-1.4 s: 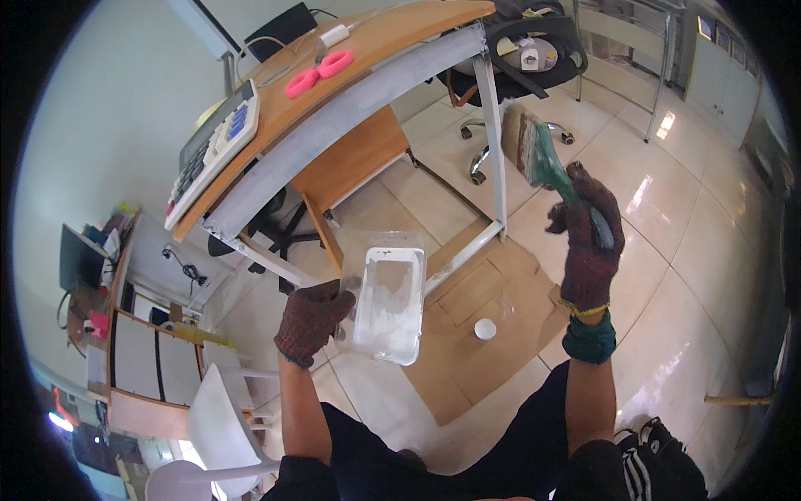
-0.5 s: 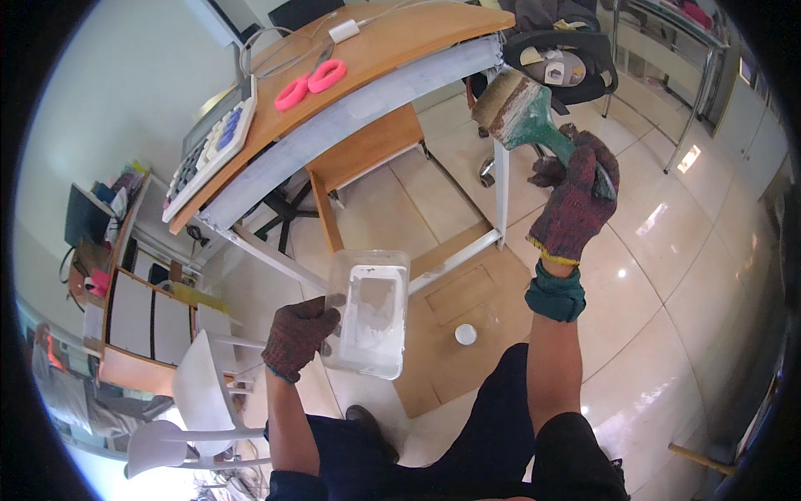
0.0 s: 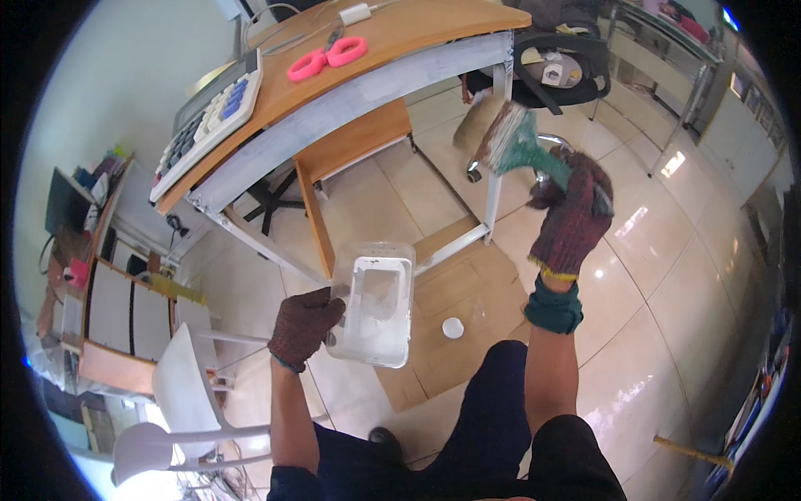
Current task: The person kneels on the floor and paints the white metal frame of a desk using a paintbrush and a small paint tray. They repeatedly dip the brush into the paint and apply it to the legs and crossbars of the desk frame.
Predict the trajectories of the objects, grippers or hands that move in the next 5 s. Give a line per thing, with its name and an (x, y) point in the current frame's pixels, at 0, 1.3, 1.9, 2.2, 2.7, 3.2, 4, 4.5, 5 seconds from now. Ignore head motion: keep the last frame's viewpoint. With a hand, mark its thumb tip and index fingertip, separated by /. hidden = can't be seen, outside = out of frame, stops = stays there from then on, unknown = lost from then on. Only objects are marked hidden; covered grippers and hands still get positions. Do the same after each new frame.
green-handled paintbrush: (526, 150) (530, 244) (474, 244) (466, 278) (457, 307) (460, 308) (469, 304) (475, 299) (472, 306)
clear plastic paint tray: (373, 304) (462, 298) (426, 301) (432, 297) (444, 295) (446, 293) (452, 286) (453, 294) (454, 287)
left hand: (340, 303)/(343, 297) (436, 293)/(432, 292) (403, 292)/(395, 289) (416, 281)/(410, 275) (425, 287)/(419, 289) (426, 286)/(421, 287) (433, 284)/(426, 286) stops
right hand: (584, 170)/(578, 160) (568, 251)/(578, 242) (504, 253)/(496, 237) (496, 297)/(482, 282) (489, 330)/(469, 319) (490, 331)/(470, 318) (497, 321)/(484, 309) (509, 321)/(495, 307) (502, 328)/(485, 316)

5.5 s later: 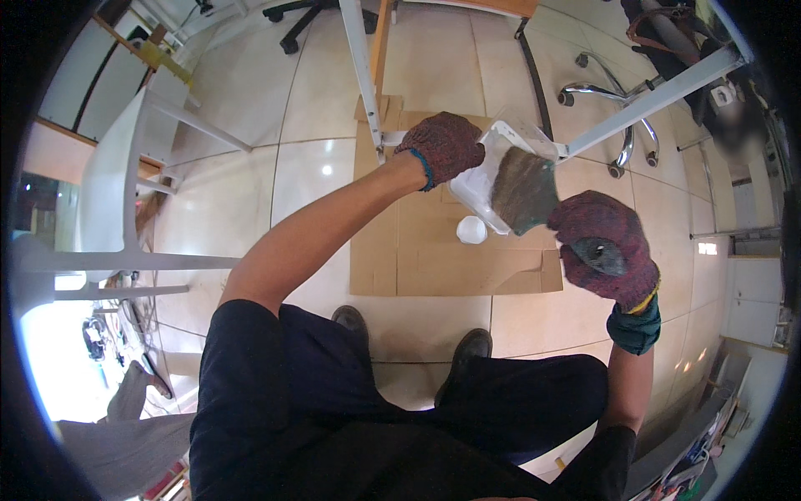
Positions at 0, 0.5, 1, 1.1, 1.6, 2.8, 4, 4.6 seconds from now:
green-handled paintbrush: (544, 207) (530, 212) (545, 189) (539, 193) (554, 191) (606, 191) (671, 208) (714, 170)
clear plastic paint tray: (498, 175) (488, 151) (486, 144) (487, 142) (484, 137) (503, 165) (541, 144) (608, 135)
left hand: (478, 152)/(462, 145) (466, 134)/(449, 134) (460, 135)/(445, 136) (459, 137)/(446, 136) (455, 132)/(441, 133) (473, 147)/(460, 152) (518, 123)/(498, 124) (594, 101)/(566, 96)
right hand: (564, 259)/(564, 236) (563, 282)/(559, 270) (564, 243)/(569, 224) (554, 242)/(560, 217) (571, 227)/(579, 204) (667, 159)/(661, 161) (729, 236)/(719, 226) (745, 231)/(739, 212)

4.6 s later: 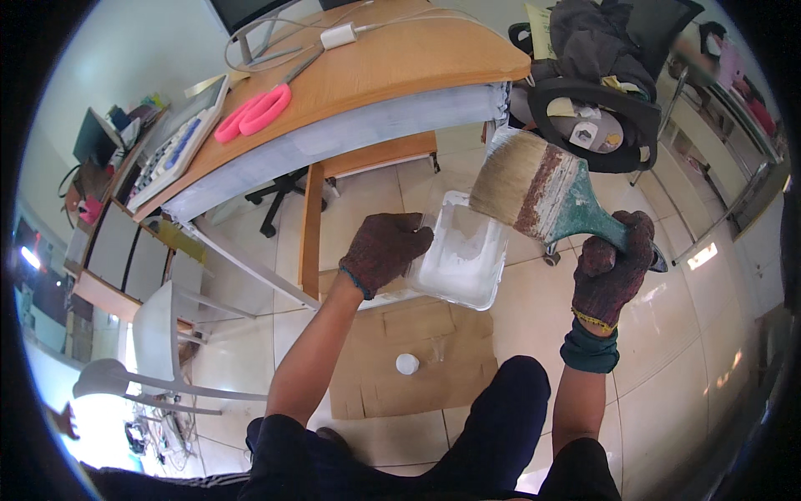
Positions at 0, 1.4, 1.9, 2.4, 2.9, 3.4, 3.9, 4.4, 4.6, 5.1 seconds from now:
green-handled paintbrush: (569, 207) (565, 197) (568, 189) (576, 175) (586, 159) (603, 130) (599, 128) (597, 141) (604, 140) (591, 171)
clear plastic paint tray: (461, 248) (498, 243) (489, 232) stops
left hand: (430, 233)/(419, 237) (471, 231)/(454, 231) (456, 223)/(441, 232) (457, 223)/(445, 229) (452, 224)/(437, 222) (452, 223)/(437, 224) (451, 224)/(435, 219) (455, 222)/(440, 226) (454, 223)/(439, 225) (455, 221)/(434, 216)
right hand: (636, 229)/(626, 216) (634, 213)/(624, 211) (634, 212)/(624, 213) (646, 199)/(637, 192) (657, 171)/(646, 164) (661, 148)/(665, 122) (662, 145)/(666, 116) (658, 167)/(663, 141) (669, 179)/(667, 153) (655, 193)/(663, 168)

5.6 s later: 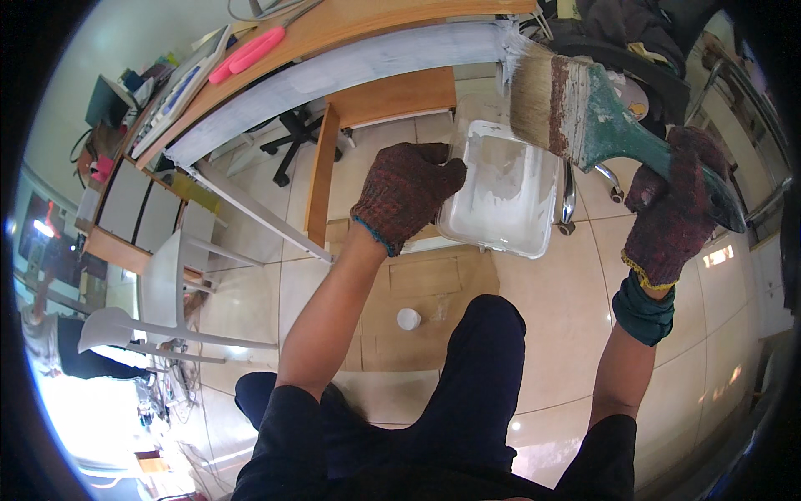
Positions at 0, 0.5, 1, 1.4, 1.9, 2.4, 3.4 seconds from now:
green-handled paintbrush: (603, 123) (603, 122) (605, 117) (612, 121) (615, 118) (619, 116) (617, 125)

